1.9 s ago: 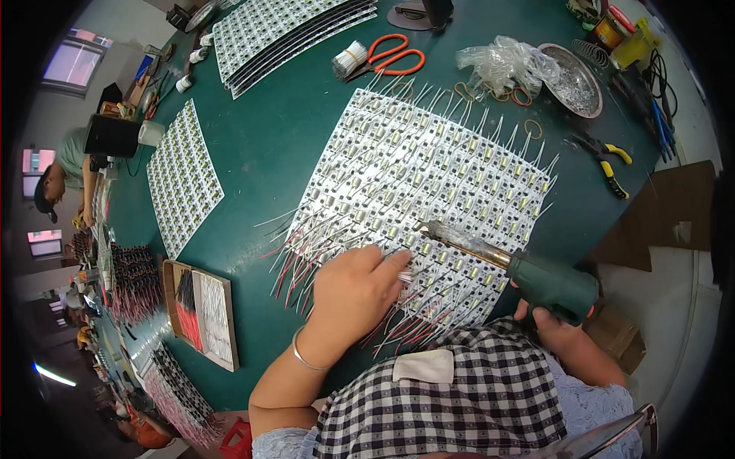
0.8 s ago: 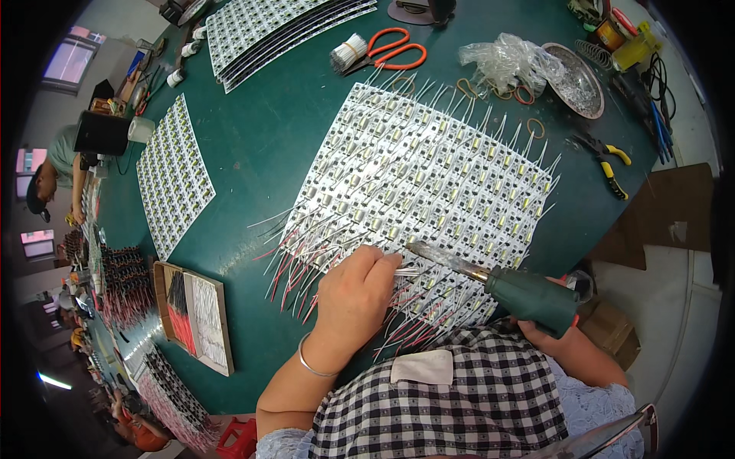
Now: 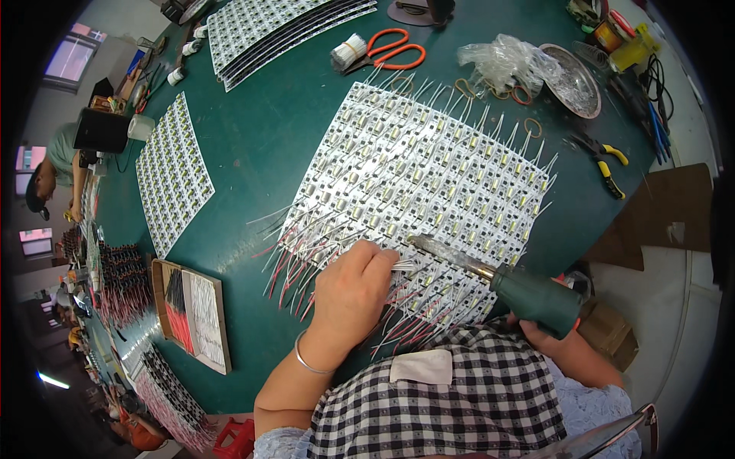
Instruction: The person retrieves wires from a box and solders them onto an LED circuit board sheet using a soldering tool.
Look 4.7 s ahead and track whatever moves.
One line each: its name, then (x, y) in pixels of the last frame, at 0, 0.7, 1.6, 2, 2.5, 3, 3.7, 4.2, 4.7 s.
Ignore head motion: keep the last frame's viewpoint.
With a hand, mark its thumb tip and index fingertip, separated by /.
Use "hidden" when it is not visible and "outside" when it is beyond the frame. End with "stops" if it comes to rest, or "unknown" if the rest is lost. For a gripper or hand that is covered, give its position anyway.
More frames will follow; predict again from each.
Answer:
green soldering gun: (516, 288) (526, 297) (531, 309) (544, 306) (526, 313) (517, 312) (533, 314) (549, 312) (536, 315)
bunch of white wires: (404, 266) (415, 277) (414, 275) (417, 282) (426, 290) (423, 283) (424, 281) (447, 297) (442, 290)
left hand: (380, 269)/(392, 257) (397, 277)/(407, 259) (395, 279)/(406, 264) (406, 278)/(409, 266) (411, 281)/(421, 270) (402, 280)/(420, 270) (408, 279)/(421, 270) (428, 292)/(446, 277) (423, 288)/(440, 276)
right hand: (513, 325)/(514, 293) (527, 322)/(519, 307) (525, 319)/(512, 305) (533, 319)/(525, 312) (523, 330)/(516, 309) (512, 327)/(507, 309) (522, 327)/(516, 306) (546, 329)/(533, 317) (532, 340)/(533, 322)

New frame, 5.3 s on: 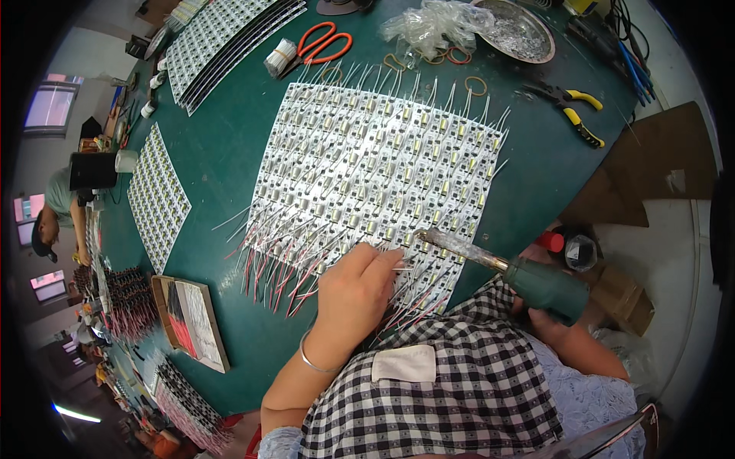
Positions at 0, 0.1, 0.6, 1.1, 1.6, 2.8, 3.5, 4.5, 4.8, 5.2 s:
green soldering gun: (526, 279) (526, 281) (518, 286) (510, 287) (510, 292) (526, 292) (521, 296) (537, 294) (525, 291) (530, 292)
bunch of white wires: (402, 270) (397, 273) (401, 275) (402, 277) (401, 274) (419, 285) (421, 284) (419, 286) (419, 281) hidden
left hand: (388, 269)/(397, 255) (383, 270)/(392, 257) (382, 270)/(393, 257) (380, 273)/(395, 257) (384, 271)/(394, 254) (399, 281)/(413, 263) stops
right hand: (520, 307)/(519, 285) (521, 308)/(521, 286) (519, 310)/(515, 292) (511, 314)/(509, 291) (503, 312)/(493, 297) (528, 324)/(523, 299) (512, 316)/(509, 297) (531, 319)/(525, 299) (522, 323)/(518, 300) (520, 325)/(522, 292)

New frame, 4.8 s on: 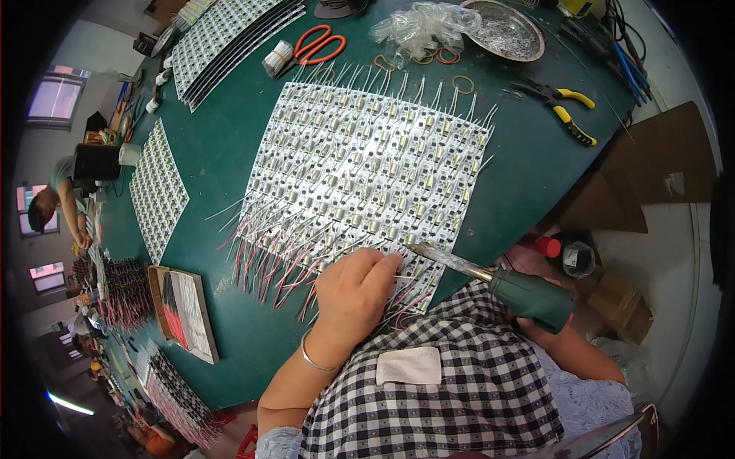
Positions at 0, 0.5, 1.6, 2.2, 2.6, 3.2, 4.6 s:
green soldering gun: (511, 289) (516, 290) (537, 278) (530, 294) (523, 295) (523, 300) (517, 297)
bunch of white wires: (402, 277) hidden (369, 289) (414, 282) stops
right hand: (508, 322)/(505, 298) (506, 323)/(508, 290) (527, 310)/(526, 278) (523, 323)/(518, 305) (520, 324)/(515, 301) (512, 327)/(509, 305) (517, 328)/(515, 297)

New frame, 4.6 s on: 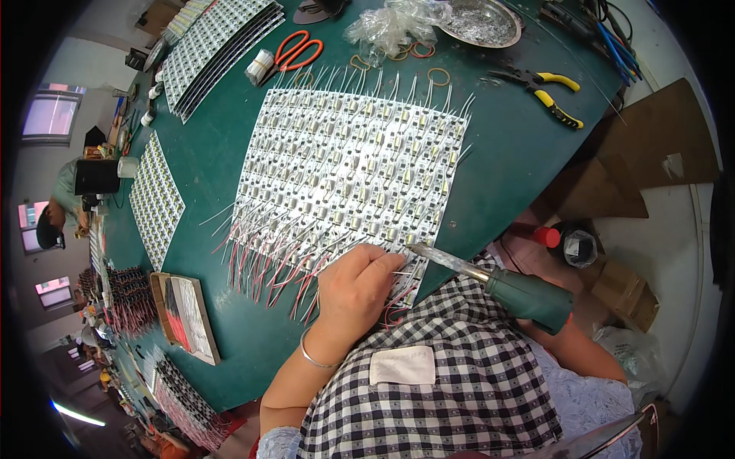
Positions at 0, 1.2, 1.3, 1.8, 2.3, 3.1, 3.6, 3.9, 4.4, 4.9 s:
green soldering gun: (509, 289) (542, 275) (547, 271) (532, 299) (525, 301) (542, 292) (533, 161) (509, 130) (507, 113) (511, 103)
bunch of white wires: (401, 272) (387, 279) (387, 297) (421, 282) (421, 281) (422, 281) hidden hidden hidden hidden
left hand: (383, 269)/(398, 258) (371, 277)/(385, 266) (368, 284)/(384, 271) (401, 279)/(416, 264) (401, 278)/(415, 267) (402, 280)/(418, 267) (392, 284)/(399, 269) (230, 312)/(223, 303) (173, 311)/(175, 309) (183, 294)/(181, 290)
right hand: (509, 321)/(507, 290) (538, 314)/(524, 285) (550, 313)/(532, 278) (525, 327)/(523, 304) (517, 324)/(517, 302) (530, 317)/(527, 294) (539, 201)/(520, 181) (514, 149)/(493, 133) (517, 142)/(495, 127) (523, 139)/(499, 128)

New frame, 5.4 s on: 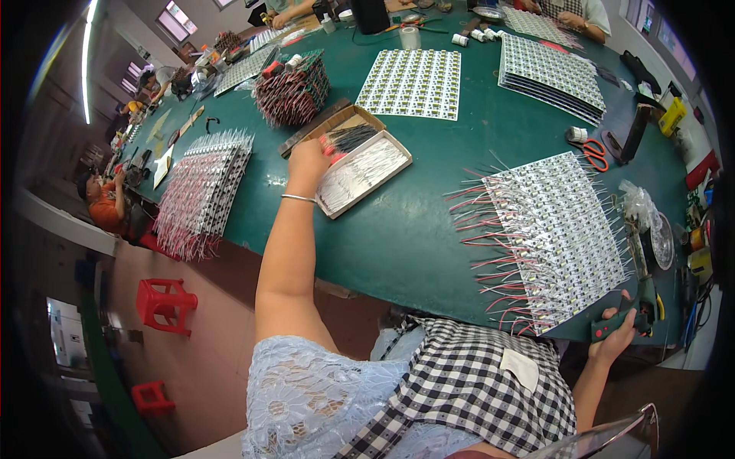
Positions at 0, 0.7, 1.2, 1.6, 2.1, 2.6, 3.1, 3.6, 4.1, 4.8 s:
green soldering gun: (643, 289) (640, 291) (636, 296) (636, 294) (639, 301) (644, 276) (635, 279) (630, 265) (605, 263) (594, 239)
bunch of red wires: hidden (326, 149) (318, 144) (291, 133) (398, 173) (337, 107) (314, 129) (504, 220) (569, 278) (560, 260)
left hand: (334, 153)/(322, 154) (327, 152)/(318, 151) (321, 149)/(320, 150) (297, 130)/(298, 127) (406, 177)/(413, 178) (341, 120)/(345, 122) (315, 139)/(310, 144) (498, 221)/(497, 225) (568, 280)/(565, 289) (560, 265)/(562, 270)
right hand: (633, 310)/(627, 294) (632, 313)/(623, 297) (632, 313)/(625, 299) (630, 316)/(624, 302) (632, 317)/(632, 304) (638, 301)/(632, 282) (628, 301)/(624, 285) (620, 293)/(614, 272) (589, 291)/(593, 262) (597, 264)/(579, 247)

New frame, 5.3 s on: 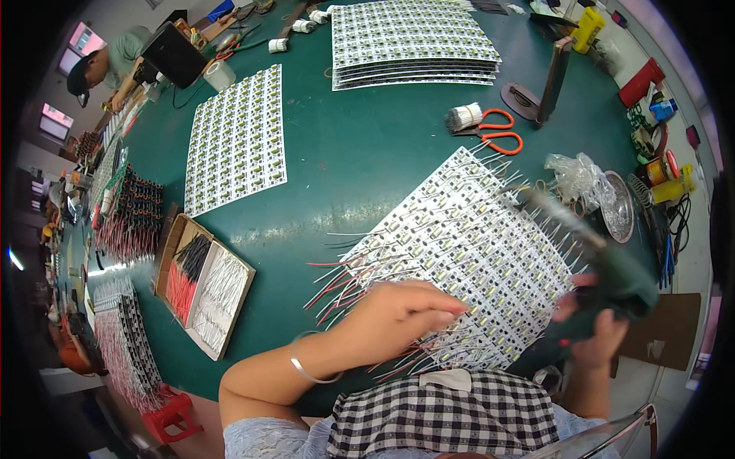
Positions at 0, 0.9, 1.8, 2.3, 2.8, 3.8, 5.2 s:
green soldering gun: (609, 264) (576, 216) (492, 288) (489, 280) (476, 281) (522, 292) (508, 299)
bunch of red wires: (464, 310) (392, 238) (394, 243) (391, 241) (390, 240) (399, 251) (398, 252)
left hand: (442, 319)/(457, 310) (369, 243)/(381, 238) (379, 250)/(384, 242) (379, 251)/(384, 242) (380, 250)/(379, 247) (373, 262)/(386, 250) (385, 263)/(389, 258)
right hand: (607, 314)/(593, 265) (586, 255)/(564, 236) (487, 330)/(489, 310) (485, 323)/(490, 298) (475, 325)/(480, 299) (512, 329)/(508, 311) (500, 334)/(498, 309)

